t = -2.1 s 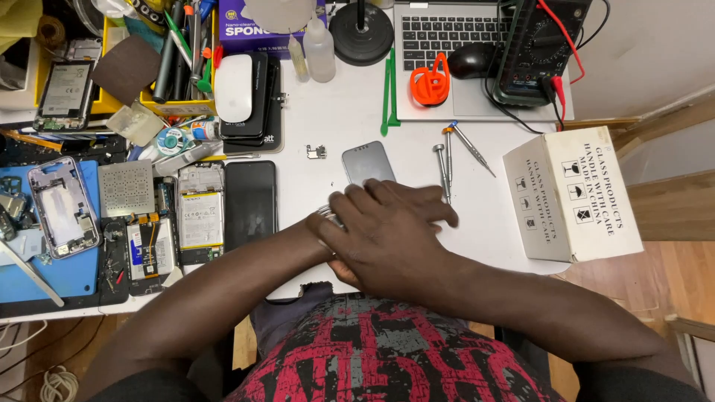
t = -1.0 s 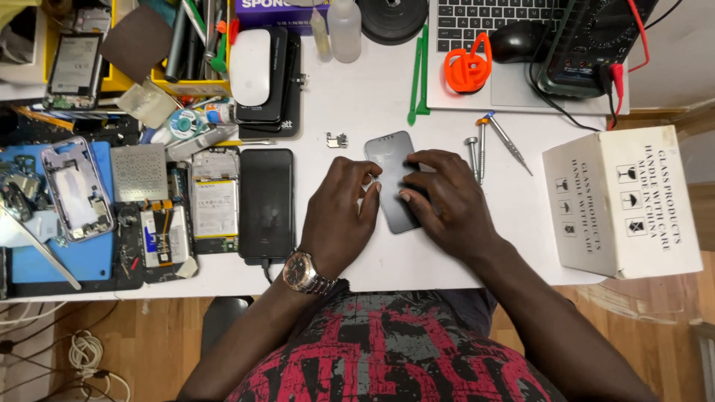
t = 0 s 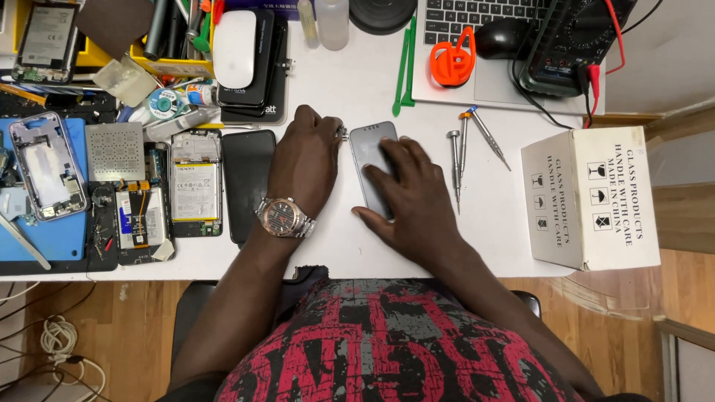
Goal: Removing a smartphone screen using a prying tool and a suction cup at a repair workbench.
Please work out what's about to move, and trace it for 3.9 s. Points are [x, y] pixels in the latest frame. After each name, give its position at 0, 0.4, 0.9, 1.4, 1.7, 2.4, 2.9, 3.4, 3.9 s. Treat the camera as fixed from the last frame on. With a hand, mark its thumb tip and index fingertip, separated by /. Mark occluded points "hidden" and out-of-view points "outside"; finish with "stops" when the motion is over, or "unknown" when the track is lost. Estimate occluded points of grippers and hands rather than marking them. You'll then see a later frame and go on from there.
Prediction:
blue-edged smartphone with notch: [378, 172] [391, 161] stops
left hand: [335, 139]/[336, 127] [337, 168]/[328, 162] [326, 282]/[309, 293] [258, 239]/[246, 213] [283, 207]/[268, 166] [387, 157]/[390, 147] [397, 172]/[407, 164] [402, 183]/[416, 159] [390, 181]/[410, 167]
right hand: [355, 206]/[368, 167] [369, 190]/[381, 160] [372, 193]/[384, 166] [339, 163]/[341, 140] [336, 149]/[330, 145] [425, 166]/[423, 159] [407, 159]/[405, 158] [406, 188]/[401, 182] [403, 188]/[402, 175]

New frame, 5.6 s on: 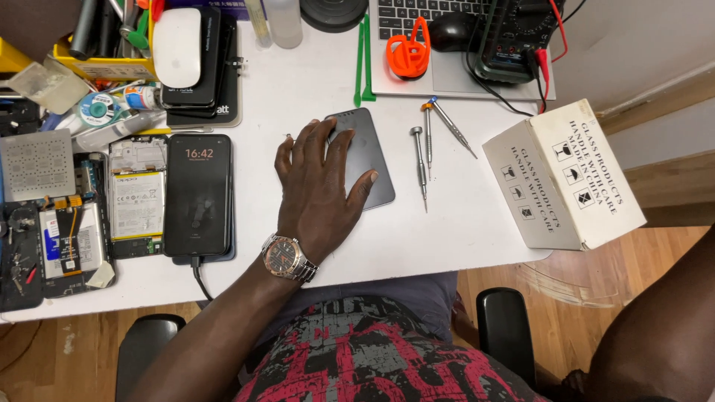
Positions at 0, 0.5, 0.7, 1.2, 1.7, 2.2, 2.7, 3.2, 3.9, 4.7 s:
blue-edged smartphone with notch: [361, 160] [361, 160] [361, 160] [361, 160] [361, 160] [361, 160] [361, 160] [371, 167] [350, 159] [349, 149]
silver precision screwdriver: [420, 165] [420, 165] [420, 165] [420, 165] [420, 165] [420, 165] [420, 165] [404, 160] [415, 163] [403, 159]
orange-capped screwdriver: [428, 136] [428, 136] [428, 136] [428, 136] [425, 138] [413, 138] stops
blue-capped screwdriver: [454, 128] [454, 128] [454, 128] [454, 128] [445, 116] [444, 135] [436, 150] [431, 138] stops
left hand: [370, 168]/[349, 131] [379, 175]/[352, 131] [366, 170]/[352, 131] [356, 156]/[355, 132] [382, 181]/[345, 128] [328, 167]/[351, 163] [334, 164]/[350, 156] [393, 194]/[349, 116] [350, 131]/[352, 116] [300, 115]/[369, 104]

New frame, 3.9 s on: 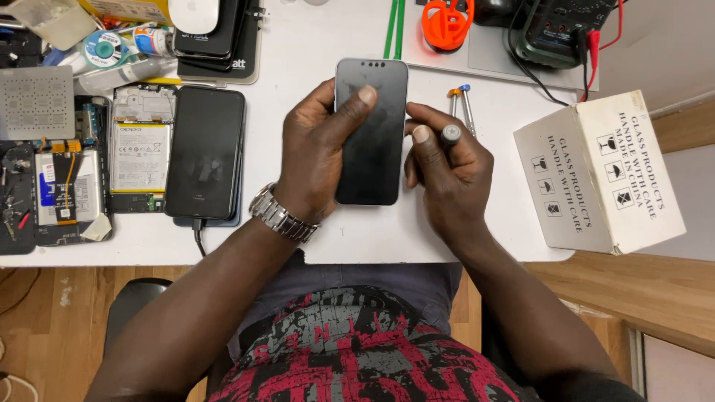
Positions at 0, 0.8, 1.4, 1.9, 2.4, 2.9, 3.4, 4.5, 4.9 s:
blue-edged smartphone with notch: [371, 132] [371, 120] [360, 121] [371, 128] [374, 127] [373, 126] [373, 129] [365, 129] [366, 130]
silver precision screwdriver: [449, 138] [433, 128] [410, 171] [437, 145] [458, 140] [441, 156] [445, 154] hidden hidden
left hand: [377, 99]/[380, 83] [323, 74]/[400, 72] [320, 81]/[374, 59] [336, 96]/[395, 80] [338, 100]/[401, 92] [337, 100]/[399, 95] [337, 102]/[400, 100] [331, 102]/[392, 95] [332, 103]/[392, 94]
right hand: [420, 130]/[414, 104] [411, 142]/[417, 99] [403, 184]/[398, 165] [428, 161]/[421, 141] [445, 156]/[437, 141] [426, 176]/[417, 157] [429, 175]/[420, 157] [312, 335]/[284, 321] [321, 296]/[288, 273]

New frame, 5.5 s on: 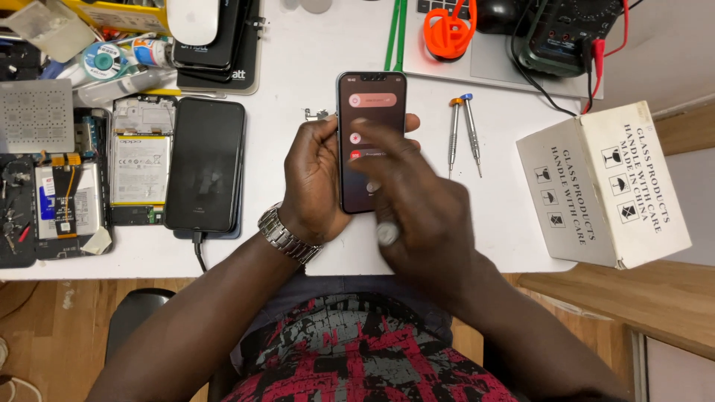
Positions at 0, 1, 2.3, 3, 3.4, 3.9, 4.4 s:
blue-edged smartphone with notch: [372, 142] [360, 140] [380, 165] [361, 183] [369, 192] stops
silver precision screwdriver: [388, 232] [423, 198] [449, 217] [491, 276] [479, 241] [469, 233] [471, 232]
left hand: [333, 118]/[393, 110] [318, 107]/[380, 99] [398, 192]/[422, 131] [401, 194]/[412, 168] [408, 195]/[416, 167] [406, 198]/[417, 170] [406, 200]/[421, 172]
right hand: [388, 190]/[352, 171] [407, 152]/[400, 141] [415, 186]/[440, 136] [535, 304]/[445, 254] [447, 222]/[548, 233] [444, 220]/[514, 229] [444, 217]/[510, 221]

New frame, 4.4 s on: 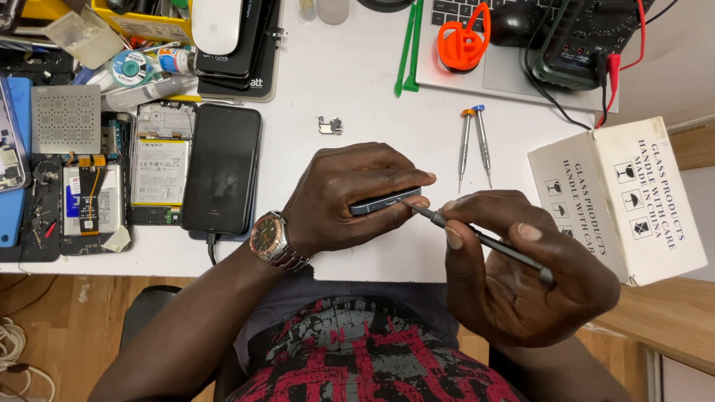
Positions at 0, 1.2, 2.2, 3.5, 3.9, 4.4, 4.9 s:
blue-edged smartphone with notch: [385, 202] [386, 204] [383, 206] [384, 182] [378, 175] [380, 178] [389, 185]
silver precision screwdriver: [484, 239] [477, 244] [460, 240] [476, 178] [476, 163] [485, 181] [501, 202]
left hand: [419, 206]/[434, 179] [420, 211]/[434, 182] [420, 205]/[433, 184] [416, 183]/[422, 160] [413, 175]/[418, 151] [412, 177]/[418, 155] [420, 188]/[427, 158]
right hand: [457, 225]/[522, 229] [449, 238]/[497, 230] [454, 246]/[460, 251] [408, 195]/[472, 128] [418, 172]/[528, 100] [421, 183]/[583, 111] [419, 195]/[444, 185]

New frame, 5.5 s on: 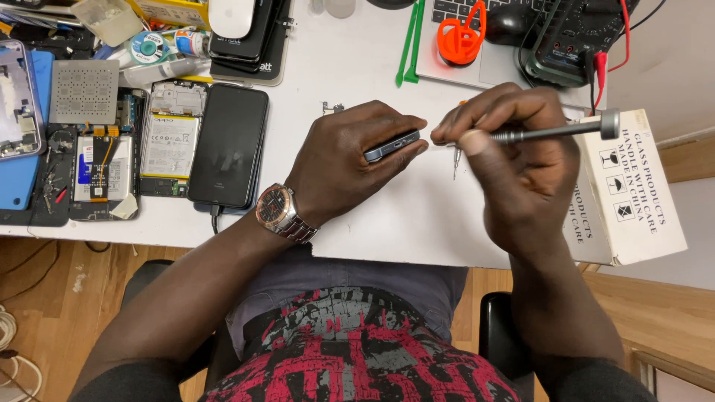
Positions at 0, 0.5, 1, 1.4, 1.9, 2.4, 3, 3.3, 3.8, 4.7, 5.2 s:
blue-edged smartphone with notch: [392, 146] [387, 160] [384, 153] [403, 188] [398, 181] [395, 167] [393, 168] [394, 167] [394, 169] [392, 170] [388, 168]
silver precision screwdriver: [536, 134] [428, 157] [433, 126] [354, 36] [362, 38] [507, 132] [481, 182] [479, 181] [478, 182] [481, 172] [478, 169]
left hand: [423, 147]/[424, 121] [396, 157]/[409, 136] [397, 156]/[394, 154] [422, 191]/[430, 177] [424, 183]/[429, 168] [426, 166]/[432, 152] stops
right hand: [465, 135]/[477, 128] [418, 144]/[410, 144] [418, 129]/[414, 129] [366, 43]/[362, 43] [366, 46]/[374, 53] [466, 122]/[489, 100] [462, 173]/[537, 155] [457, 171]/[527, 160] [452, 170]/[521, 158] [461, 161]/[532, 138] [458, 161]/[530, 126]

